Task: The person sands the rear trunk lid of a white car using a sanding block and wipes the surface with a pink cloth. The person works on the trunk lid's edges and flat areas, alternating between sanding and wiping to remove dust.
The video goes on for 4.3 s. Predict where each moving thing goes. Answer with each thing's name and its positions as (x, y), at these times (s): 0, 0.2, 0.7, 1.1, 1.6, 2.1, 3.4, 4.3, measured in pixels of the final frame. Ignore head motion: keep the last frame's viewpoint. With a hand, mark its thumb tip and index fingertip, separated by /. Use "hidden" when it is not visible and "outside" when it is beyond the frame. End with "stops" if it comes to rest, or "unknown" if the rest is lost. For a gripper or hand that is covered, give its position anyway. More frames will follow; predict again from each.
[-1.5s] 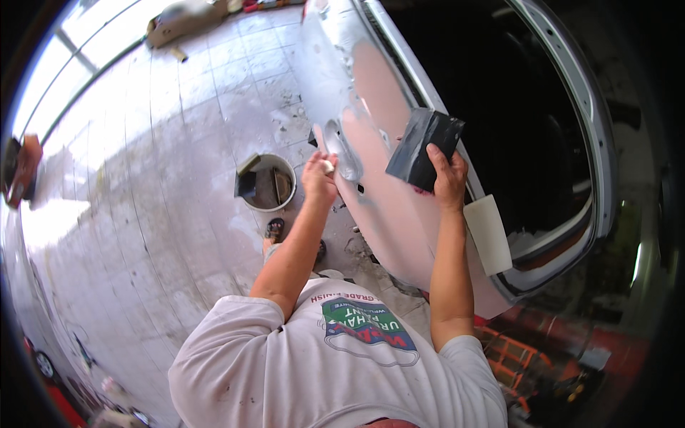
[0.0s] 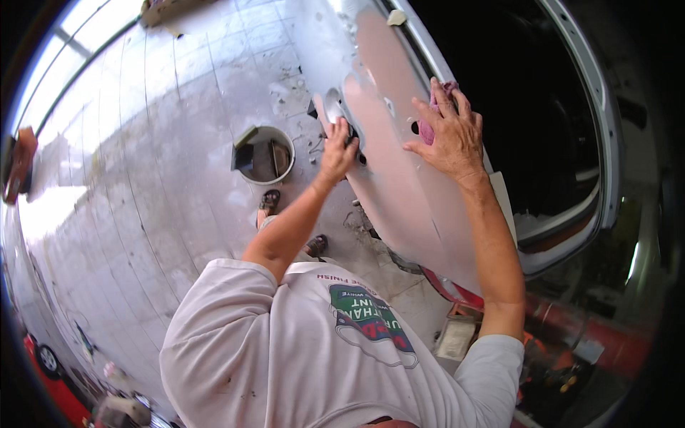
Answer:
dark sandpaper sheet: (350, 134) (349, 119) (362, 149) (365, 148) (341, 103) (364, 153) (343, 113) (359, 140)
pink cloth: (432, 116) (428, 115) (432, 77) (433, 67) (425, 56) (434, 63) (425, 54) (427, 60)
left hand: (352, 140)/(341, 118) (354, 125)/(340, 110) (363, 138)/(343, 127) (360, 133)/(342, 124) (346, 102)/(328, 97) (380, 126)/(367, 109) (357, 118)/(339, 103) (355, 125)/(336, 120)
right hand: (418, 134)/(427, 109) (418, 120)/(417, 112) (412, 87)/(416, 63) (414, 73)/(419, 55) (412, 56)/(417, 50) (416, 61)/(427, 56) (408, 56)/(419, 50) (411, 58)/(421, 53)

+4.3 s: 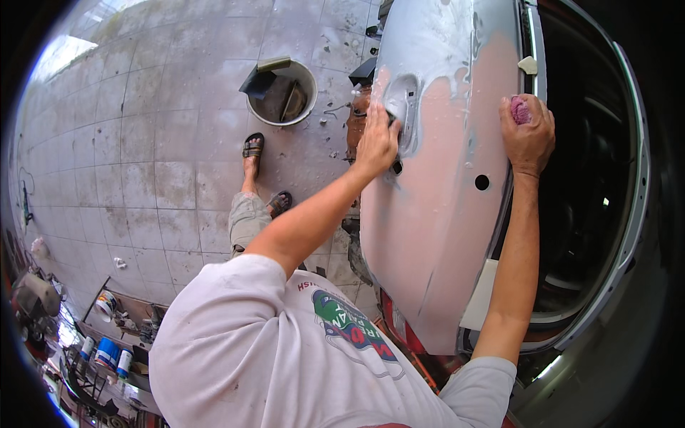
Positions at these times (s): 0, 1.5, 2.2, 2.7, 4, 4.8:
dark sandpaper sheet: (391, 134) (377, 107) (379, 96) (398, 71) (391, 75) (379, 140)
pink cloth: (520, 110) (534, 118) (531, 116) (533, 112) (531, 108) (528, 113)
left hand: (397, 118)/(378, 99) (392, 105)/(383, 100) (399, 95)/(385, 88) (411, 81)/(398, 70) (404, 90)/(393, 82) (393, 139)/(384, 130)

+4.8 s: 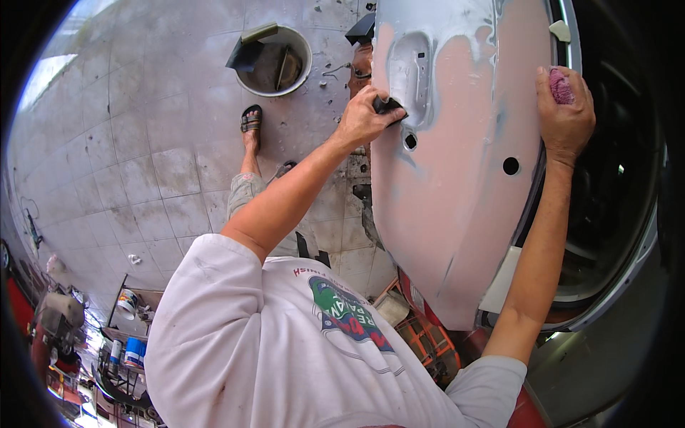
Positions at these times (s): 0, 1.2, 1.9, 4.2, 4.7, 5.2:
dark sandpaper sheet: (386, 107) (394, 111) (389, 105) (391, 124) (409, 128) (417, 135)
pink cloth: (561, 87) (557, 75) (557, 75) hidden (463, 177) (493, 171)
left hand: (403, 106)/(391, 95) (414, 106)/(402, 108) (407, 106)/(394, 99) (407, 121)/(403, 124) (418, 138)/(410, 131) (424, 143)/(417, 134)

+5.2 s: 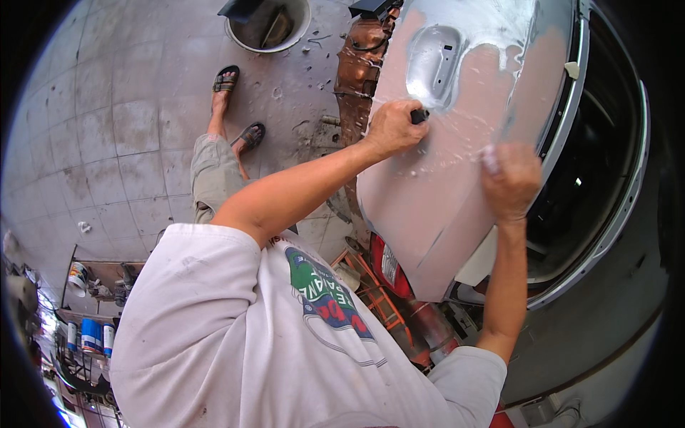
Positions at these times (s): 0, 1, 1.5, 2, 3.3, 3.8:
dark sandpaper sheet: (418, 116) (355, 123) (406, 103) (400, 106) (409, 149) (398, 142)
pink cloth: (490, 160) (546, 66) (567, 93) (571, 110) (575, 97) (576, 94)
left hand: (424, 124)/(417, 115) (365, 125)/(359, 117) (410, 114)/(409, 99) (407, 115)/(403, 108) (419, 159)/(420, 120) (405, 150)/(417, 124)
right hand: (488, 150)/(498, 154) (553, 63)/(563, 49) (557, 86)/(565, 71) (557, 93)/(573, 92) (560, 81)/(573, 80) (559, 79)/(574, 78)

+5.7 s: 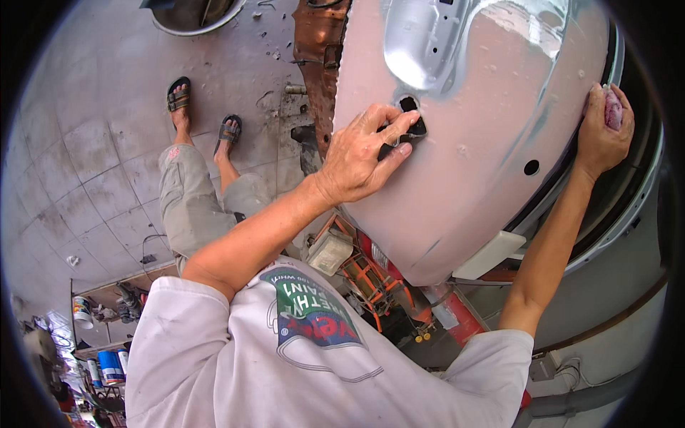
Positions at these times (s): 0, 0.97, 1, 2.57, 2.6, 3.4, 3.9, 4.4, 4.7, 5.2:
dark sandpaper sheet: (407, 131) (415, 128) (415, 127) outside (408, 3) (407, 16) outside (480, 36) hidden hidden
pink cloth: (612, 110) (614, 101) (614, 100) (606, 100) (605, 101) (599, 108) (590, 101) hidden hidden hidden
left hand: (402, 152)/(419, 115) (419, 139)/(420, 107) (420, 138)/(419, 108) (415, 26)/outside (417, 21)/outside (425, 32)/outside outside (496, 84)/(515, 32) unknown

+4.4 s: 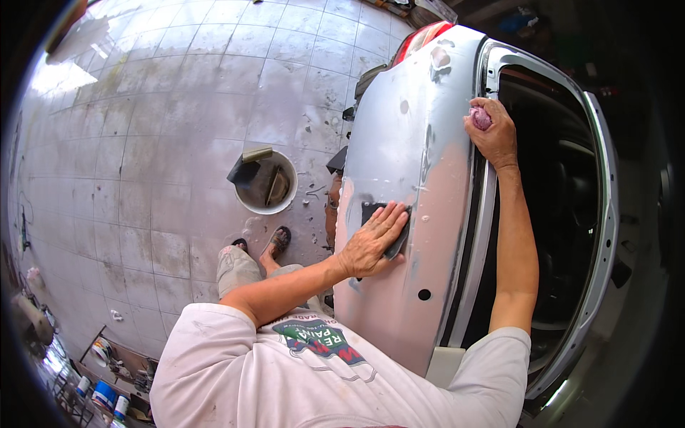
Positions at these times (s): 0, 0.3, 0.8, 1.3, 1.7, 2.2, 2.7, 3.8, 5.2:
dark sandpaper sheet: (385, 227) (404, 64) (404, 66) (377, 80) (371, 95) (378, 71) (427, 52) (430, 89) (469, 45)
pink cloth: (481, 118) (472, 113) (481, 123) (486, 124) (492, 128) (484, 125) (467, 129) (489, 87) (481, 168)
left hand: (403, 251)/(407, 213) (419, 67)/(417, 51) (414, 73)/(412, 53) (384, 85)/(373, 74) (376, 96)/(365, 91) (393, 76)/(382, 63) (442, 74)/(442, 51) (419, 103)/(445, 84) (473, 55)/(481, 43)
right hand: (470, 117)/(475, 104) (461, 112)/(465, 101) (465, 121)/(471, 107) (473, 124)/(474, 108) (480, 129)/(481, 113) (472, 125)/(475, 108) (459, 127)/(469, 112) (482, 87)/(492, 77) (479, 156)/(496, 161)

